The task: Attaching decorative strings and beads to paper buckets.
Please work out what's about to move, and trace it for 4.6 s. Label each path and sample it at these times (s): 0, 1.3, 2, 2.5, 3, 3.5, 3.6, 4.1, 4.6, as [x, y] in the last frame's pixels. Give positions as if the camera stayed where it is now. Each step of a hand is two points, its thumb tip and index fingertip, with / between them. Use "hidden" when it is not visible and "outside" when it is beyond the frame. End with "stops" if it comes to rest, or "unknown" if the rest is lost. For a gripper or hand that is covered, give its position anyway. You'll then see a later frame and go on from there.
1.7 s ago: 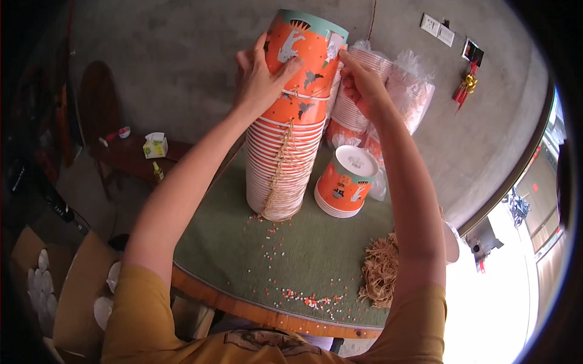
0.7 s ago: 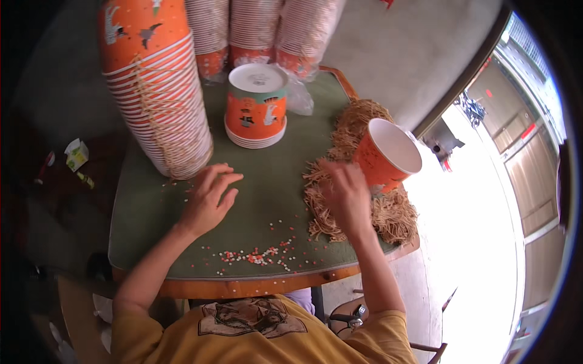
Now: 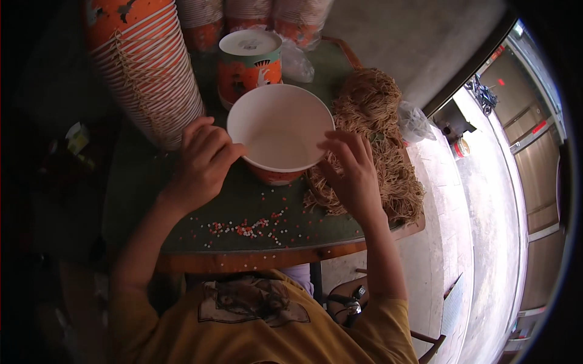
orange Halloween paper bucket: [280, 135] [247, 136] [247, 136] [231, 142] [231, 144] [229, 142] [225, 144] [215, 143] [214, 144]
piece of jute twine: hidden hidden hidden [291, 186] [313, 218] [278, 203] [271, 202] [252, 197] [248, 187]
left hand: [229, 157]/[238, 153] [252, 224]/[253, 213] [258, 205]/[262, 191] [188, 178]/[197, 171] [246, 219]/[247, 212] [240, 172]/[240, 164] [232, 170]/[232, 164] [226, 176]/[228, 170] [226, 177]/[228, 170]
right hand: [323, 165]/[322, 147] [269, 230]/[256, 217] [280, 208]/[284, 200] [296, 184]/[290, 187] [257, 212]/[254, 215] [267, 197]/[273, 193] [261, 200]/[267, 194] [241, 206]/[243, 197] [247, 193]/[251, 188]

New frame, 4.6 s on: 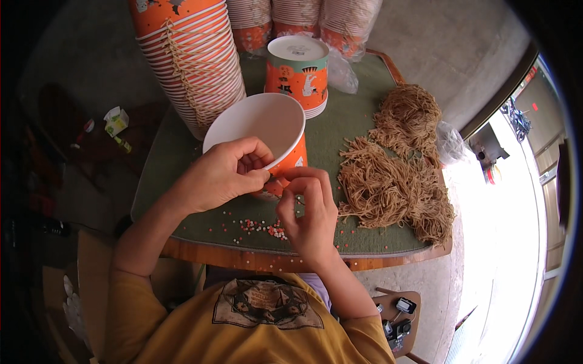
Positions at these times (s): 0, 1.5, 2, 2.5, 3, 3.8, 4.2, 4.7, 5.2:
orange Halloween paper bucket: [260, 142] [271, 140] [266, 140] [263, 141] [270, 148] stops
piece of jute twine: [288, 188] [297, 171] [305, 160] [327, 212] [311, 170] [327, 175] [318, 180] stops
left hand: [268, 175]/[271, 168] [283, 159]/[281, 156] [299, 175]/[307, 158] [298, 169]/[300, 167] [310, 179]/[309, 181] [318, 177]/[315, 183] [317, 171]/[317, 178] [309, 176]/[315, 173] [310, 182]/[320, 170]
right hand: [286, 194]/[291, 189] [304, 178]/[312, 167] [305, 168]/[300, 170] [270, 214]/[271, 208] [314, 153]/[314, 157] [337, 177]/[337, 173] [301, 195]/[310, 189] [306, 199]/[309, 187] [315, 189]/[319, 189]

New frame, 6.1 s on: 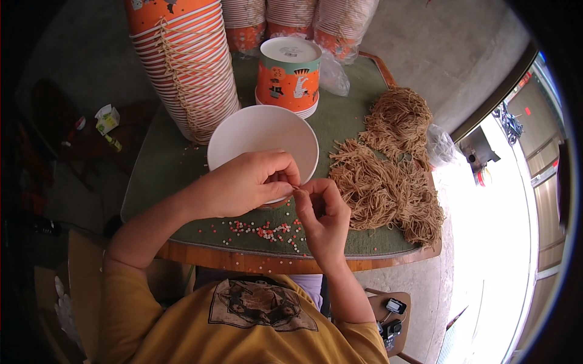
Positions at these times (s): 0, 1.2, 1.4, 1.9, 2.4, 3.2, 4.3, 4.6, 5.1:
orange Halloween paper bucket: [263, 150] [262, 148] [261, 149] [262, 148] [262, 148] [262, 148] [261, 154] [255, 148] [251, 138]
piece of jute twine: [296, 187] [298, 188] [299, 187] [301, 186] [303, 187] [289, 194] [279, 208] [251, 221] [234, 219]
left hand: [291, 192]/[289, 187] [294, 192]/[292, 180] [294, 188]/[291, 178] [297, 190]/[293, 175] [297, 190]/[297, 176] [284, 180]/[284, 177] [273, 215]/[279, 217] [255, 185]/[264, 194] [231, 183]/[235, 184]
right hand: [297, 193]/[303, 194] [297, 193]/[304, 192] [297, 194]/[312, 188] [299, 196]/[309, 190] [302, 196]/[309, 191] [289, 206]/[293, 208] [255, 245]/[254, 244] [245, 253]/[247, 252] [237, 248]/[237, 242]

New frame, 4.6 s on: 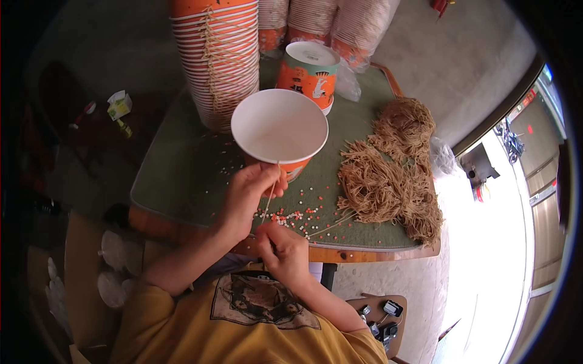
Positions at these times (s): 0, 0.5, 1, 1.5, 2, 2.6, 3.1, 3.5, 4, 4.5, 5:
orange Halloween paper bucket: [280, 135] [275, 127] [272, 133] [262, 141] [262, 141] [270, 140] [249, 137] [245, 133] [246, 130] [242, 131] [243, 134]
piece of jute twine: [268, 204] [252, 201] [312, 164] [302, 161] [300, 161] [297, 169] [292, 112] [286, 111] [284, 131] [287, 127] [288, 132]
left hand: [277, 168]/[283, 179] [251, 167]/[254, 169] [250, 140]/[246, 141] [292, 239]/[275, 221] [282, 231]/[273, 232] [267, 185]/[265, 169] [231, 147]/[233, 141] [249, 147]/[250, 140] [259, 156]/[262, 150] [260, 159]/[263, 149] [265, 164]/[271, 151]
right hand: [259, 234]/[262, 234] [252, 229]/[253, 224] [374, 190]/[353, 205] [331, 170]/[323, 195] [303, 230]/[292, 203] [317, 203]/[317, 199] [303, 166]/[301, 164] [282, 173]/[283, 169] [279, 183]/[276, 177] [279, 169]/[285, 172] [279, 168]/[280, 175]

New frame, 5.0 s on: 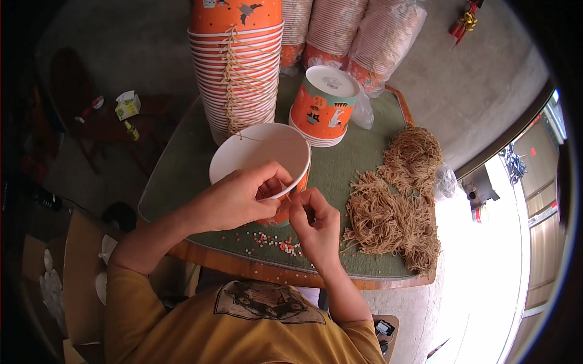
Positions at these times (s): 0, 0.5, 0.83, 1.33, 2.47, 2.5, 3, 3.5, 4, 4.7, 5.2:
orange Halloween paper bucket: [261, 170] [264, 170] [276, 171] [271, 169] [285, 178] stops
piece of jute twine: [305, 168] [297, 189] [271, 161] [316, 192] [289, 166] [289, 167] [285, 169] [291, 169] [284, 170] stops
left hand: [281, 201]/[288, 188] [289, 194]/[289, 191] [305, 193]/[310, 186] [311, 195]/[314, 191] [327, 210]/[322, 213] [327, 209]/[322, 212] [318, 204]/[324, 207] [320, 210]/[320, 207] stops
right hand: [293, 204]/[294, 211] [303, 206]/[306, 208] [309, 199]/[312, 196] [326, 201]/[326, 194] [329, 218]/[335, 212] [328, 219]/[333, 213] [318, 224]/[320, 214] [318, 219]/[327, 218] [322, 216]/[328, 218] stops

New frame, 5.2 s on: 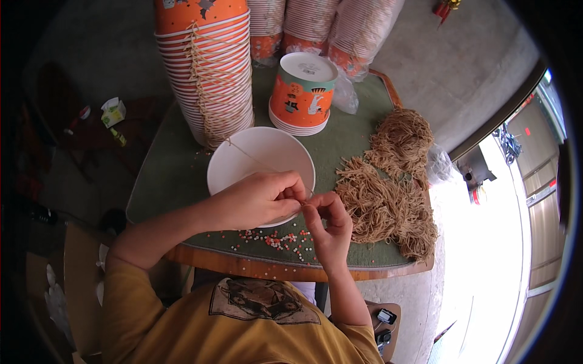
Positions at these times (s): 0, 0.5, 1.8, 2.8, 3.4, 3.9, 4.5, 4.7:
right hand: [306, 206]/[310, 208] [301, 213]/[309, 211] [299, 213]/[306, 212] [303, 211]/[309, 205] [303, 216]/[307, 212] [300, 220]/[305, 216] [293, 220]/[303, 214] [295, 218]/[306, 215]

